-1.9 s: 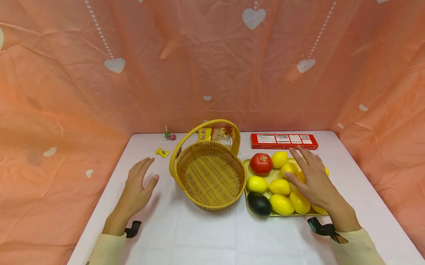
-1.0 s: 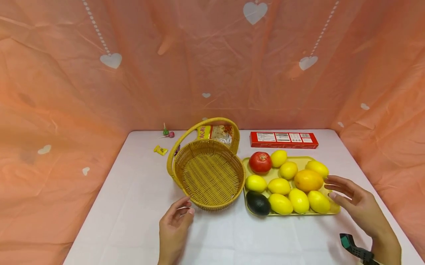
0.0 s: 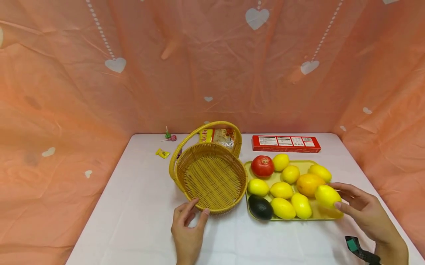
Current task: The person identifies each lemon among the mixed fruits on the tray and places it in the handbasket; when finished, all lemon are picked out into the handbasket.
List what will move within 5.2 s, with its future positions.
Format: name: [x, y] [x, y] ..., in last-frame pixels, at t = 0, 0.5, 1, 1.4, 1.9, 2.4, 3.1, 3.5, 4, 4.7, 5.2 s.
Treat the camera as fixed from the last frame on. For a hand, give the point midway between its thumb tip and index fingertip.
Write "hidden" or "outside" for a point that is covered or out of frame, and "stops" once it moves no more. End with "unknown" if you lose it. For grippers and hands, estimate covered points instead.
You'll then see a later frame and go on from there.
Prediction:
yellow lemon: [327, 197] [284, 173] [232, 188] [222, 197] stops
yellow lemon: [320, 174] [320, 174] [320, 174] [320, 174] [320, 174] [320, 174] [320, 173] [318, 171] [319, 158] [249, 178] [230, 189]
right hand: [328, 194] [284, 171] [229, 185] [218, 197] [242, 182] [310, 163] [322, 171] [321, 169] [324, 158] [251, 177] [227, 190]

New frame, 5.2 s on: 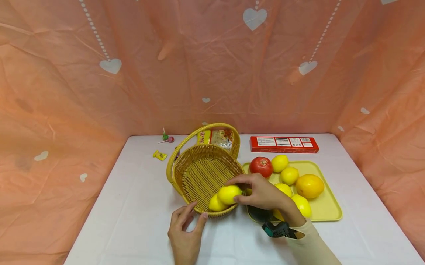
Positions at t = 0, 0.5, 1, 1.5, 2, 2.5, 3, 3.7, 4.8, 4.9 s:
yellow lemon: [230, 194] [226, 195] [202, 193] stops
yellow lemon: [289, 175] [289, 175] [289, 175] [289, 175] [289, 175] [289, 175] [289, 175] [288, 178] [283, 167] [281, 164]
right hand: [226, 192] [227, 190] [231, 189] [282, 170] [294, 166] [293, 183] [294, 171] [284, 178] [281, 166] [280, 164]

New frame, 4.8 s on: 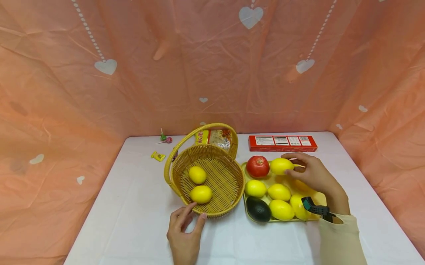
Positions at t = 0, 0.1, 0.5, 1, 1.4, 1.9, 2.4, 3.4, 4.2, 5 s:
yellow lemon: [282, 166] [280, 164] [253, 176] [229, 193] [216, 203] [219, 200] stops
right hand: [279, 166] [278, 163] [253, 173] [227, 191] [213, 202] [243, 179] [280, 166] [282, 159] [279, 163] [278, 159]

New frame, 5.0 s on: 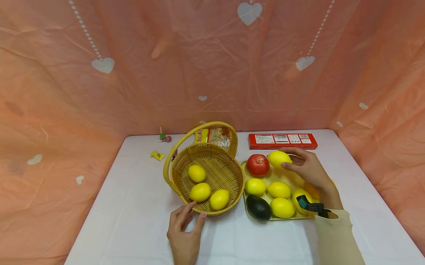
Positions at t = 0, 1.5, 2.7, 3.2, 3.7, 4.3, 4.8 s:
yellow lemon: [280, 160] [220, 199] [223, 186] stops
yellow lemon: [279, 190] [279, 190] [279, 190] [277, 190] [270, 175] [242, 186] [225, 197]
right hand: [278, 157] [214, 199] [278, 181] [273, 188] [270, 173] [240, 184] [220, 196]

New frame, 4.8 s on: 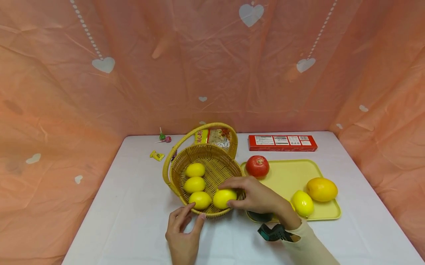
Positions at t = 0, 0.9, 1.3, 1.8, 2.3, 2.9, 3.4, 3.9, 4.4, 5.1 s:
yellow lemon: [224, 199] [207, 187] stops
yellow lemon: [255, 188] [255, 188] [255, 188] [255, 190] [258, 185] [241, 183] [228, 194] [221, 201] stops
right hand: [219, 197] [242, 181] [261, 176] [254, 187] [255, 183] [239, 181] [223, 193] [221, 192] [257, 178] [315, 205]

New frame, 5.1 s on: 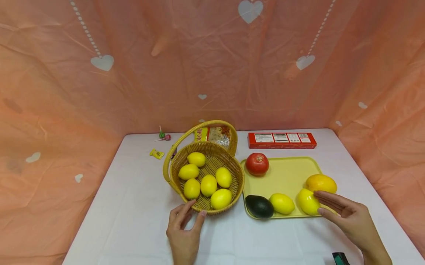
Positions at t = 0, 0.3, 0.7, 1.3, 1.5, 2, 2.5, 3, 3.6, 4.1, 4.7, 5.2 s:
yellow lemon: [308, 202] [306, 200] [301, 199] [279, 171] [259, 167] [219, 183] [206, 196] [202, 199] stops
yellow lemon: [282, 204] [282, 204] [282, 204] [282, 204] [282, 204] [282, 204] [282, 204] [282, 204] [282, 204] [282, 204] [282, 202] [281, 179]
right hand: [315, 201] [311, 200] [301, 197] [281, 170] [261, 166] [219, 180] [203, 196] [211, 187] [258, 182] [287, 196] [283, 199] [282, 177]

